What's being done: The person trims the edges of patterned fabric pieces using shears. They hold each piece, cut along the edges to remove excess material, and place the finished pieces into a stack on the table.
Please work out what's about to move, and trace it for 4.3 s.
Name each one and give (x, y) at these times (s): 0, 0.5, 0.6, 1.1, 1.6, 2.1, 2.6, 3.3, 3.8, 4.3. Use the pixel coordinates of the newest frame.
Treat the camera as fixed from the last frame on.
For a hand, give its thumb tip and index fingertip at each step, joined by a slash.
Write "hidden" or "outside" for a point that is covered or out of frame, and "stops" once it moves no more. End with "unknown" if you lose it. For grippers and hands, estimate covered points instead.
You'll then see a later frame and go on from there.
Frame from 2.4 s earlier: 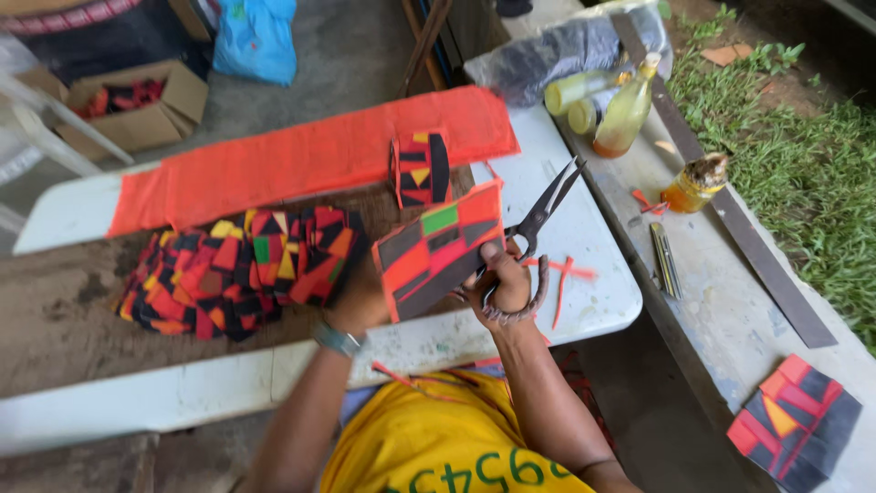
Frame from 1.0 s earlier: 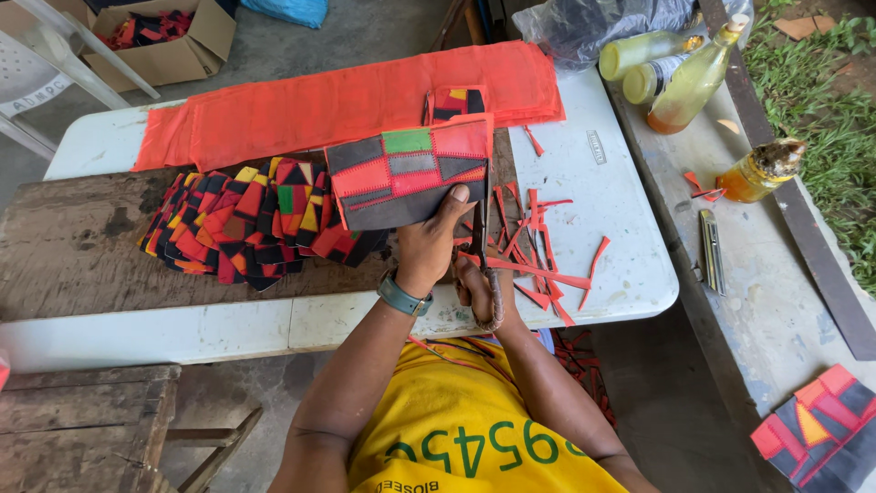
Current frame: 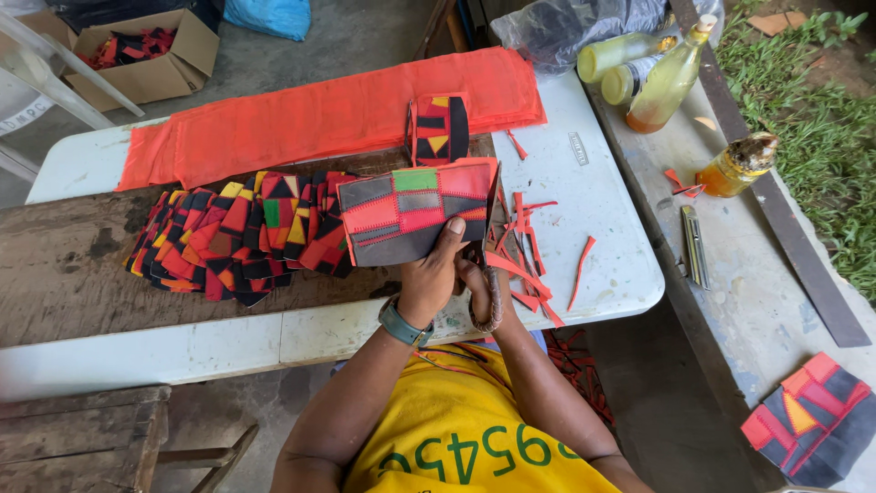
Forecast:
large metal shears with wrapped handles: (483, 252) (493, 247) (494, 249) (480, 269) (471, 270) (469, 271) (472, 267) (477, 269) (482, 269) (470, 278)
patchwork piece with a green square: (416, 212) (415, 213) (416, 210) (397, 169) (407, 183) (403, 189) (410, 179) (423, 203) (432, 213) (413, 212)
left hand: (455, 226)/(462, 221) (455, 232)/(457, 225) (453, 231)/(455, 222) (407, 220)/(417, 191) (413, 228)/(425, 201) (412, 231)/(414, 194) (412, 223)/(423, 190) (430, 229)/(433, 197) (436, 238)/(441, 210) (412, 203)/(417, 189)
right hand: (463, 263)/(455, 260) (470, 262)/(464, 267) (472, 261)/(469, 270) (464, 297)/(450, 289) (448, 293)/(449, 279) (448, 291)/(451, 294) (453, 291)/(448, 295) (457, 291)/(458, 299) (457, 287)/(455, 293) (450, 305)/(446, 300)

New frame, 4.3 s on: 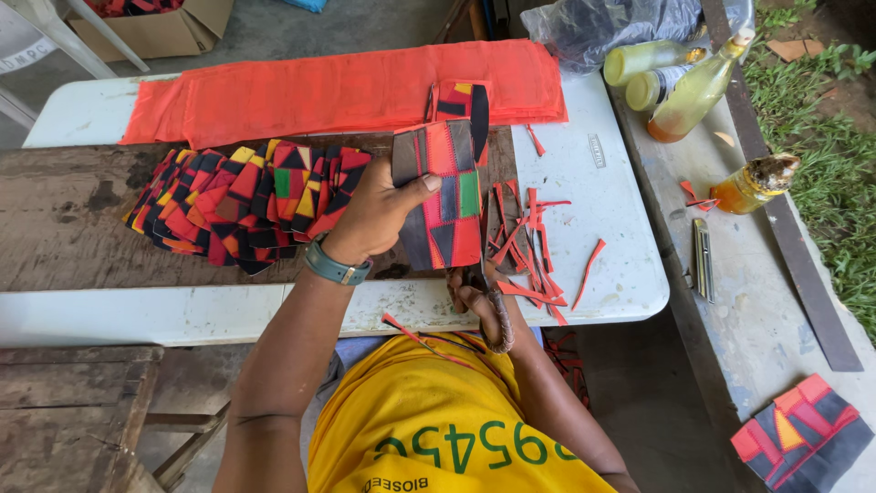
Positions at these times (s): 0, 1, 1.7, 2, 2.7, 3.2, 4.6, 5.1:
large metal shears with wrapped handles: (486, 268) (486, 270) (487, 272) (488, 272) (492, 269) (496, 266) (503, 261) (571, 222)
patchwork piece with a green square: (438, 194) (439, 196) (441, 205) (443, 204) (451, 224) (454, 234) (456, 257) (482, 242)
left hand: (438, 185)/(445, 171) (440, 186)/(445, 173) (450, 206)/(450, 170) (450, 206)/(448, 171) (456, 217)/(459, 196) (461, 225)/(464, 201) (466, 234)/(473, 197) (485, 234)/(508, 209)
right hand: (463, 293)/(458, 287) (467, 288)/(462, 291) (466, 295)/(462, 287) (465, 287)/(463, 291) (462, 281)/(462, 282) (465, 274)/(457, 260) (483, 276)/(471, 274) (535, 253)/(511, 239)

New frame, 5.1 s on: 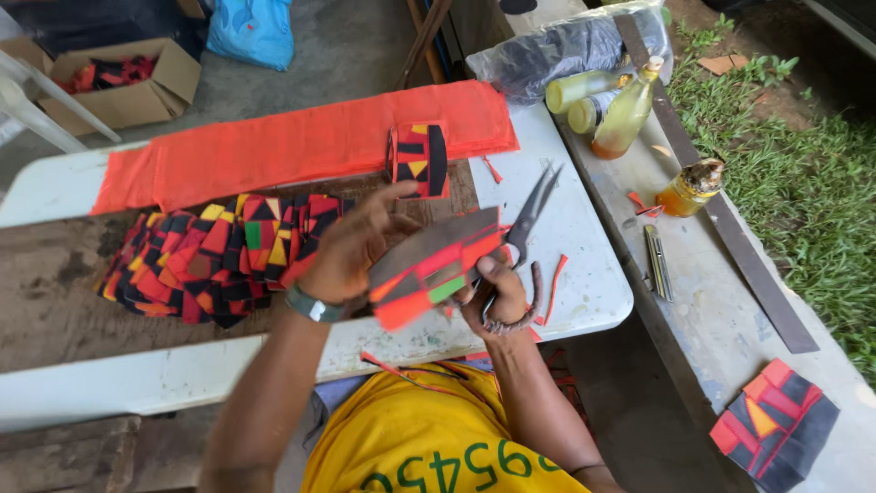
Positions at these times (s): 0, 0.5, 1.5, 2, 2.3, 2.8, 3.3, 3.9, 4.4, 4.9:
large metal shears with wrapped handles: (517, 240) (470, 270) (452, 274) (454, 271) (458, 269) (460, 268) (467, 266) (462, 293) (539, 261) (546, 251)
patchwork piece with a green square: (437, 267) (372, 214) (377, 215) (381, 220) (391, 225) (392, 235) (400, 236) (387, 233) (436, 251) (433, 243)
left hand: (433, 259)/(455, 234) (415, 220)/(414, 204) (417, 221)/(421, 210) (424, 226)/(428, 225) (433, 234)/(434, 232) (434, 242)/(435, 244) (439, 250)/(441, 249) (424, 255)/(414, 242) (456, 282)/(450, 262) (424, 258)/(426, 243)
right hand: (489, 272)/(466, 261) (450, 294)/(439, 301) (433, 285)/(436, 299) (433, 288)/(432, 298) (439, 287)/(438, 279) (440, 280)/(438, 288) (442, 276)/(437, 294) (468, 328)/(449, 340) (517, 269)/(510, 282) (524, 255)/(520, 268)

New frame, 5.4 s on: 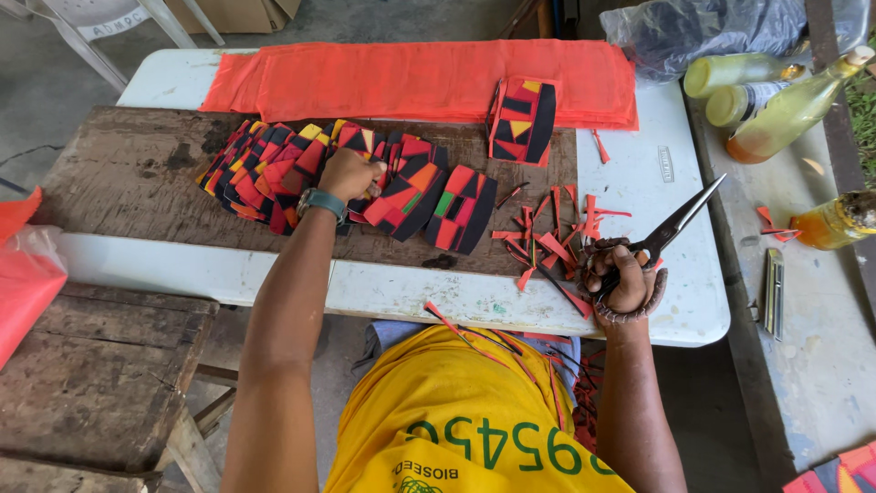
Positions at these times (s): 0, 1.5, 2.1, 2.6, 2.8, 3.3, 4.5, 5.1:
large metal shears with wrapped handles: (649, 248) (651, 245) (579, 248) (668, 224) (623, 233) (570, 226) (596, 233) (609, 225)
patchwork piece with a green square: (460, 210) (460, 210) (460, 210) (460, 210) (460, 210) (460, 210) (471, 202) (428, 168)
patchwork piece with orange triangles: hidden (389, 151) (400, 121) (493, 159) (503, 168) (518, 179) (475, 193) (418, 165)
left hand: (382, 164)/(374, 181) (406, 155)/(399, 147) (358, 92)/(352, 95) (455, 125)/(451, 128) (464, 133)/(470, 129) (482, 143)/(489, 141) (486, 234)/(471, 189) (454, 210)/(431, 150)
right hand: (621, 249)/(613, 260) (621, 249)/(612, 258) (568, 245)/(579, 243) (627, 232)/(628, 232) (586, 246)/(620, 242) (582, 234)/(595, 211) (593, 242)/(615, 239) (608, 247)/(619, 234)

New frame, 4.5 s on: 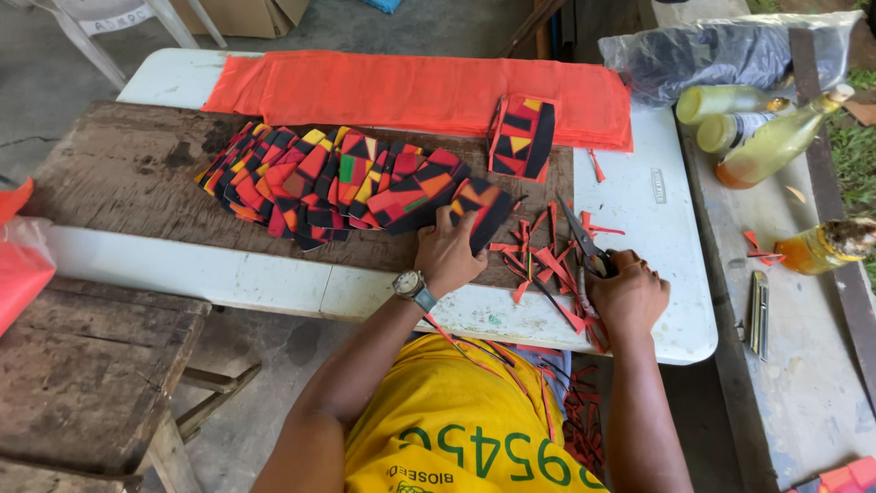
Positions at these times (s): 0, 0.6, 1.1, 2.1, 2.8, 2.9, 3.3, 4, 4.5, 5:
large metal shears with wrapped handles: (593, 255) (606, 247) (627, 250) (633, 273) (626, 237) (625, 253) (554, 270) (535, 259) (537, 268) (531, 268)
patchwork piece with a green square: (472, 219) (432, 185) (400, 174) hidden hidden hidden hidden hidden hidden hidden
patchwork piece with orange triangles: (476, 211) (421, 181) (388, 164) hidden hidden hidden hidden hidden hidden hidden
patchwork piece with yellow patches and orange backing: (521, 137) (521, 137) (521, 137) (531, 163) (526, 146) (523, 138) (532, 114) (530, 124) (512, 97) (490, 87)
fanned pile of patchwork pieces: (328, 185) (314, 194) (319, 172) (367, 170) stops
left hand: (485, 251)/(473, 207) (455, 227)/(434, 167) (410, 180)/(401, 155) (498, 178)/(494, 167) (521, 218)/(534, 179) (513, 206)/(525, 163) (514, 191)/(526, 162) (525, 196)/(534, 163) (502, 175)/(513, 130) (486, 158)/(493, 114)
right hand: (590, 264)/(611, 262) (605, 269)/(615, 256) (619, 262)/(635, 260) (621, 267)/(632, 264) (569, 254)/(581, 243) (569, 278)/(574, 280) (529, 297)/(526, 291) (510, 280)/(513, 261) (511, 289)/(503, 279) (509, 288)/(498, 277)

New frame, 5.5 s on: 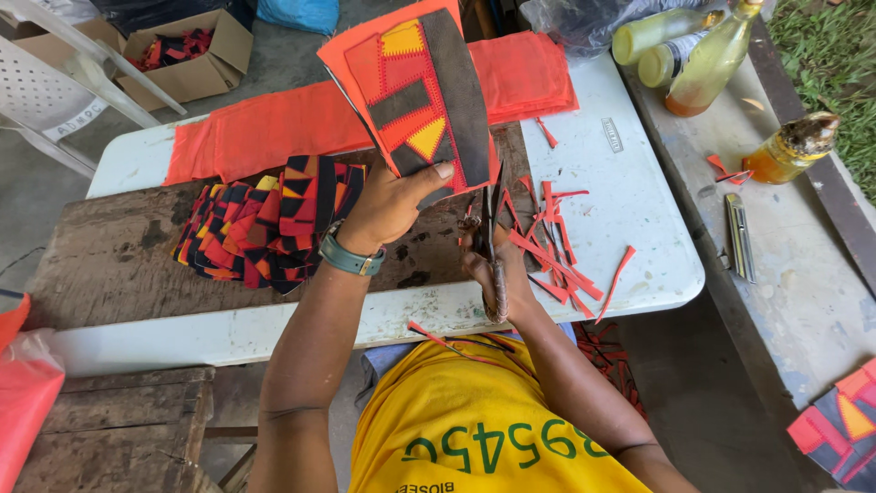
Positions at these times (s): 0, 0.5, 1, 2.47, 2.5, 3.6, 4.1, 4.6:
large metal shears with wrapped handles: (489, 236) (492, 236) (495, 235) (500, 246) (499, 247) (506, 246) stops
patchwork piece with yellow patches and orange backing: (411, 103) (413, 111) (417, 117) (433, 146) (434, 147) (434, 152) (452, 184) (451, 184)
left hand: (448, 170)/(449, 131) (453, 177)/(451, 139) (445, 181)/(441, 129) (447, 174)/(447, 162) (448, 176)/(448, 162) (448, 180)/(447, 165) (459, 195)/(461, 186) (441, 188)/(453, 168)
right hand: (467, 257)/(469, 246) (470, 250)/(473, 253) (474, 251)/(478, 268) (480, 265)/(479, 272) (481, 264)/(481, 271) (484, 264)/(485, 274) (484, 258)/(485, 265) (485, 267)/(477, 274)

